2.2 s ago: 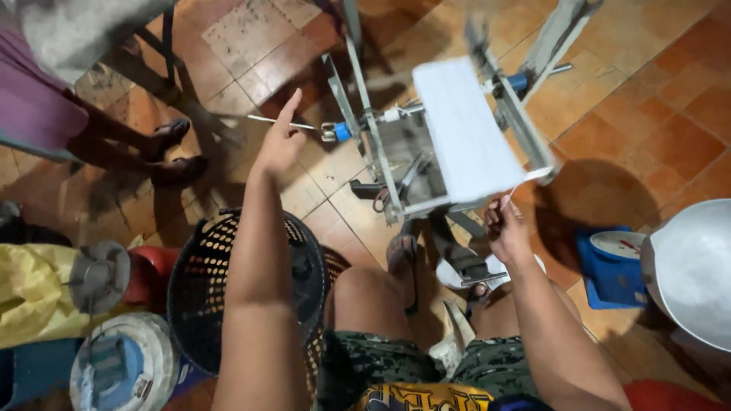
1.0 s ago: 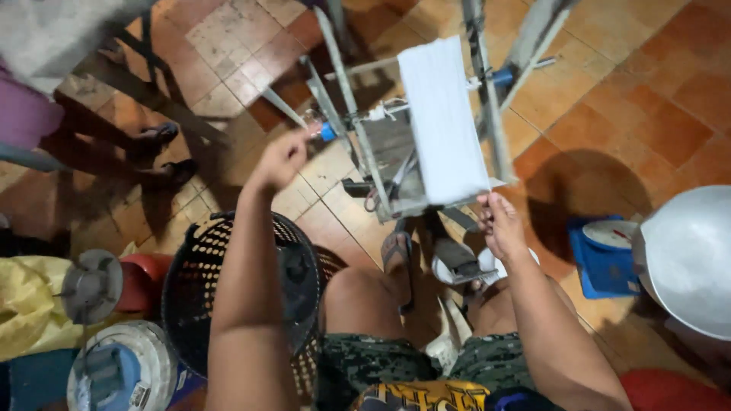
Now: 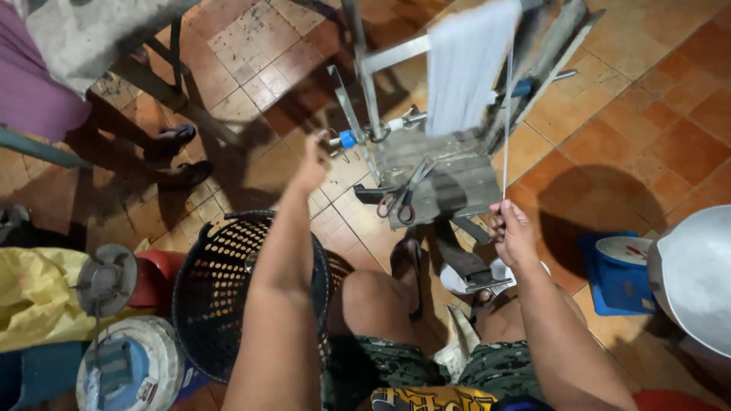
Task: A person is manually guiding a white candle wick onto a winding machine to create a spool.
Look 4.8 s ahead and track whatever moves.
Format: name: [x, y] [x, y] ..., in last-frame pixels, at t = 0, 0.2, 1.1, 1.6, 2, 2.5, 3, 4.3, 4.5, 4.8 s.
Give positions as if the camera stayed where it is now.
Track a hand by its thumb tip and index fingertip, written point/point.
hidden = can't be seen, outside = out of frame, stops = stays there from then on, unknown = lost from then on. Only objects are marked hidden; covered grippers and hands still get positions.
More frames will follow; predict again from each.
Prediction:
metal winding reel with crank: [440, 94] [435, 100] [437, 87] [446, 130] [439, 103] [433, 91] [435, 130] [436, 127] [445, 134] [435, 93]
white candle wick strand: [506, 160] [499, 173] [498, 164] [505, 203] [501, 167] [499, 167] [498, 199] [488, 197] [505, 202] [515, 168]
left hand: [329, 166]/[324, 134] [347, 203]/[358, 179] [341, 172]/[332, 148] [313, 138]/[316, 101] [361, 199]/[369, 187] [338, 171]/[337, 156] [310, 152]/[321, 116] [305, 102]/[278, 95] [288, 88]/[283, 90] [320, 142]/[324, 139]
right hand: [506, 200]/[493, 207] [505, 200]/[492, 208] [502, 199]/[489, 208] [506, 200]/[494, 208] [507, 199]/[495, 207] [504, 199]/[492, 208] [505, 198]/[493, 208] [494, 200]/[484, 211] [503, 202]/[492, 212] [524, 204]/[509, 209]

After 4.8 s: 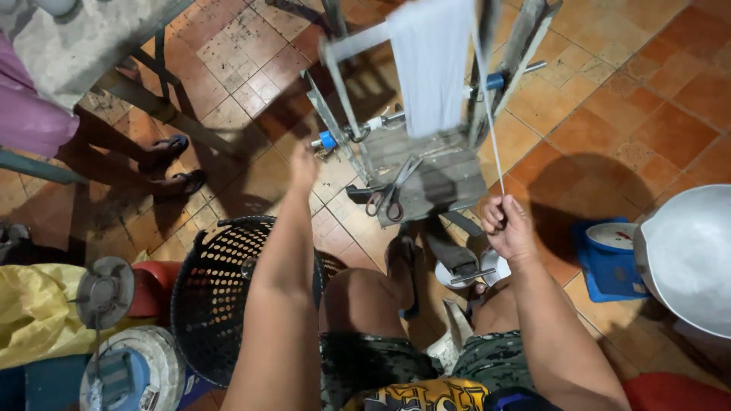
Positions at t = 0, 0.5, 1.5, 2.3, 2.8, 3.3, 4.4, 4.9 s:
metal winding reel with crank: [416, 89] [433, 125] [413, 84] [431, 126] [414, 89] [432, 116] [414, 95] [432, 129]
white candle wick strand: [497, 158] [505, 179] [482, 153] [494, 173] [483, 168] [497, 153] [489, 161] [504, 177]
left hand: [307, 144]/[310, 141] [295, 141]/[290, 104] [320, 167]/[311, 136] [290, 139]/[279, 107] [327, 189]/[332, 185] [301, 164]/[306, 126] [299, 222]/[321, 215] [304, 214]/[317, 196]
right hand: [508, 193]/[494, 198] [499, 190]/[488, 194] [487, 190]/[478, 196] [482, 191]/[475, 198] [490, 191]/[481, 196] [488, 192]/[480, 199] [499, 194]/[484, 203] [495, 194]/[484, 204]

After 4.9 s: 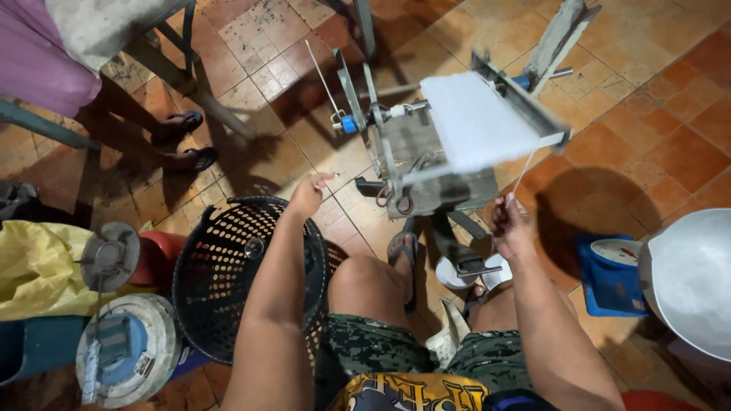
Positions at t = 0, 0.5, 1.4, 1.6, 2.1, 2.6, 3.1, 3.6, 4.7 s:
metal winding reel with crank: [455, 123] [447, 120] [448, 102] [440, 118] [444, 116] [445, 118] [438, 89] [448, 99] [444, 93]
white candle wick strand: [521, 176] [502, 201] [503, 157] [503, 190] [501, 202] [503, 201] [507, 170] [501, 152] [501, 167]
left hand: [319, 193]/[334, 177] [333, 77]/[315, 67] [321, 202]/[332, 199] [320, 196]/[333, 189] [325, 113]/[308, 91] [286, 104]/[304, 49] [333, 157]/[334, 162] [318, 219]/[332, 216] [347, 173]/[359, 162]

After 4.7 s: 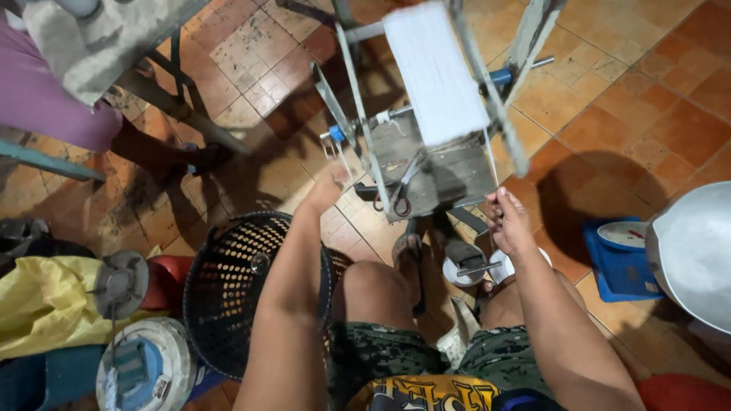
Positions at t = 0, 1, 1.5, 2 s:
metal winding reel with crank: [427, 96] [454, 119] [434, 121] [442, 118]
white candle wick strand: [492, 163] [507, 163] [497, 187] [495, 183]
left hand: [340, 185]/[350, 172] [303, 85]/[318, 108] [322, 214]/[340, 181] [295, 141]/[318, 98]

